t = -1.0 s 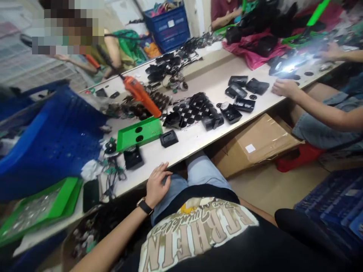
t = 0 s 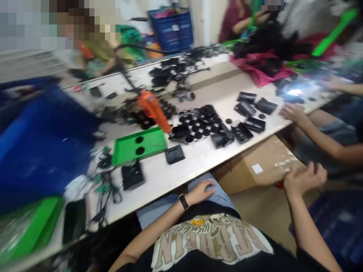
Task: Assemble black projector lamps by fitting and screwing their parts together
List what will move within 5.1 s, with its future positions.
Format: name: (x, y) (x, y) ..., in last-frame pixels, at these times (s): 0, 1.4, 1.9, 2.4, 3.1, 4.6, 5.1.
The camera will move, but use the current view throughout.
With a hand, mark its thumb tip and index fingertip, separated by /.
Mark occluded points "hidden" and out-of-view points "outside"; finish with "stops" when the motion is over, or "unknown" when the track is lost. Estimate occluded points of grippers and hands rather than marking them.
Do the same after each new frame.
white motor module with circuit board and power cord: hidden hidden hidden (179, 151) (189, 147) (162, 164) (164, 167)
gray rectangular assembly jig: (175, 155) (175, 155) (175, 155) (175, 155) (173, 158) (160, 164) (160, 164)

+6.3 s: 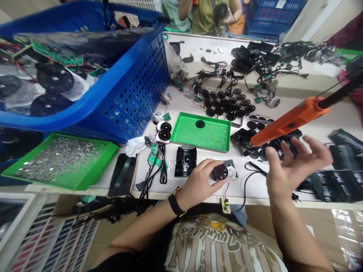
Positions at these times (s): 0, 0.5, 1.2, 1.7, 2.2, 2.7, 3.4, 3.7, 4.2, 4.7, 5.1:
orange electric screwdriver: (288, 122) (233, 97) (231, 102) (285, 115) (318, 192) (295, 190) (279, 188) (277, 189) (276, 188) (275, 187) (282, 126)
black perforated disc: (220, 172) (219, 178) (215, 176) (222, 174) (230, 170) stops
left hand: (226, 180)/(226, 164) (220, 185)/(220, 167) (217, 182)/(215, 165) (226, 180)/(225, 165) (236, 177)/(237, 164) (234, 176)/(235, 163) (232, 176)/(236, 165) (232, 176)/(235, 165) (233, 176)/(235, 164) (233, 176)/(234, 164) (229, 177)/(232, 160)
right hand: (266, 148)/(299, 137) (218, 96)/(221, 99) (218, 103)/(221, 106) (261, 104)/(270, 98) (315, 183)/(325, 184) (276, 177)/(274, 180) (264, 175)/(266, 174) (262, 175)/(265, 173) (256, 170)/(256, 172) (253, 169)/(254, 176) (256, 132)/(268, 112)

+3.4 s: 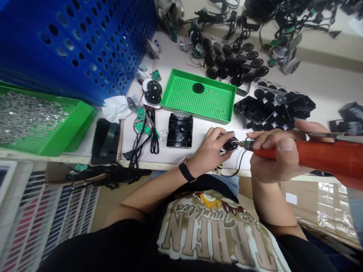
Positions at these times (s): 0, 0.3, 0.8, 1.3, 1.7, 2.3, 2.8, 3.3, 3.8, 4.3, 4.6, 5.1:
orange electric screwdriver: (312, 155) (308, 155) (308, 154) (308, 152) (329, 66) (354, 78) stops
black lamp housing half: (180, 130) (180, 130) (180, 130) (180, 130) (180, 130) (180, 130) (181, 131) (193, 139) (196, 150) stops
black perforated disc: (231, 144) (231, 143) (230, 143) (230, 143) (230, 143) (220, 161) (230, 168) (212, 145) (191, 140) (190, 142) (191, 140) (191, 138)
white motor module with circuit board and power cord: (229, 148) (229, 148) (228, 147) (228, 147) (227, 147) (219, 170) (229, 180) (211, 156) (191, 149) (191, 150) (191, 149) (191, 147)
left hand: (231, 148)/(237, 136) (232, 148)/(237, 136) (233, 148)/(236, 135) (232, 149)/(235, 135) (228, 150)/(234, 131) (220, 177)/(216, 143) (183, 133)/(175, 118) (189, 139)/(187, 131) (178, 134)/(197, 136) (179, 135)/(192, 134) (181, 134)/(193, 137) (180, 132)/(197, 132)
right hand: (282, 141)/(283, 141) (279, 141)/(283, 139) (273, 134)/(267, 139) (269, 133)/(264, 145) (277, 86)/(301, 55) (222, 177)/(231, 158) (239, 173)/(242, 179) (221, 153)/(227, 150) (202, 146)/(204, 147) (200, 146)/(202, 146) (199, 143)/(201, 145) (201, 140)/(202, 142)

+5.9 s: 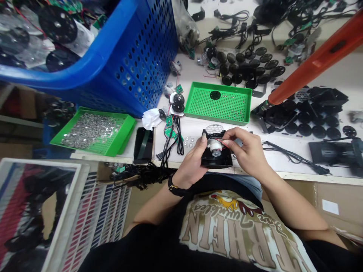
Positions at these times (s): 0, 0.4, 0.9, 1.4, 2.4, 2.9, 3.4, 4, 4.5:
black lamp housing half: (217, 149) (218, 149) (220, 150) (221, 150) (220, 147) (218, 148) (219, 149) (220, 149) (212, 140)
black perforated disc: (214, 138) (215, 139) (218, 140) (219, 137) (219, 135) (216, 138) (217, 138) (219, 139) (211, 131)
left hand: (207, 134)/(216, 136) (207, 134)/(217, 136) (212, 136)/(218, 138) (209, 135)/(219, 136) (210, 133)/(218, 134) (209, 134)/(217, 133) (210, 135)/(217, 134) (213, 135)/(220, 134) (207, 131)/(206, 121)
right hand: (224, 140)/(224, 142) (224, 140)/(225, 144) (227, 141)/(227, 147) (229, 140)/(231, 143) (228, 139)/(231, 140) (227, 141)/(229, 144) (228, 142)/(229, 146) (231, 142)/(230, 148) (227, 153)/(228, 135)

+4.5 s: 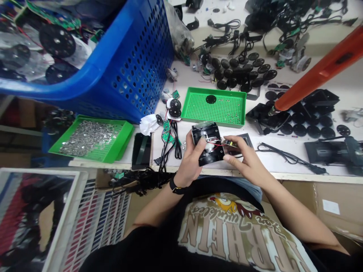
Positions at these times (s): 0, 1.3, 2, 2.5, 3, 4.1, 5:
black perforated disc: (206, 135) (207, 144) (209, 141) (205, 139) (207, 139) hidden (210, 140)
left hand: (202, 135)/(201, 125) (207, 148)/(200, 132) (219, 156)/(202, 129) (215, 144)/(204, 131) (199, 137)/(203, 128) unknown
right hand: (223, 156)/(223, 138) (213, 149)/(212, 139) (221, 163)/(224, 137) (231, 164)/(234, 153) (221, 156)/(215, 151) (215, 157)/(214, 158) (219, 157)/(211, 157)

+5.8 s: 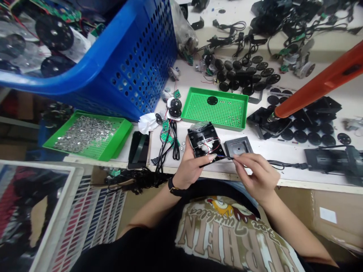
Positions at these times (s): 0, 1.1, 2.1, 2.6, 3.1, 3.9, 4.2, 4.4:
black lamp housing half: (206, 144) (196, 142) (200, 144) (204, 145) (202, 144) (203, 140) (197, 141) (201, 140)
black perforated disc: (205, 140) (195, 139) (198, 141) (203, 142) (202, 142) (203, 134) (197, 136) (200, 135)
white motor module with circuit board and power cord: (206, 147) (198, 144) (201, 147) (205, 149) (205, 149) (203, 140) (198, 140) (202, 139)
left hand: (216, 155)/(202, 131) (212, 148)/(175, 128) (213, 152)/(189, 131) (216, 156)/(187, 126) (216, 154)/(189, 126) (212, 148)/(199, 127) (208, 146)/(194, 126) (211, 146)/(199, 127)
right hand: (235, 163)/(232, 158) (227, 161)/(221, 150) (226, 163)/(213, 155) (226, 165)/(217, 160) (224, 165)/(214, 160) (282, 144)/(299, 126) (288, 144)/(299, 128) (295, 160)/(301, 147)

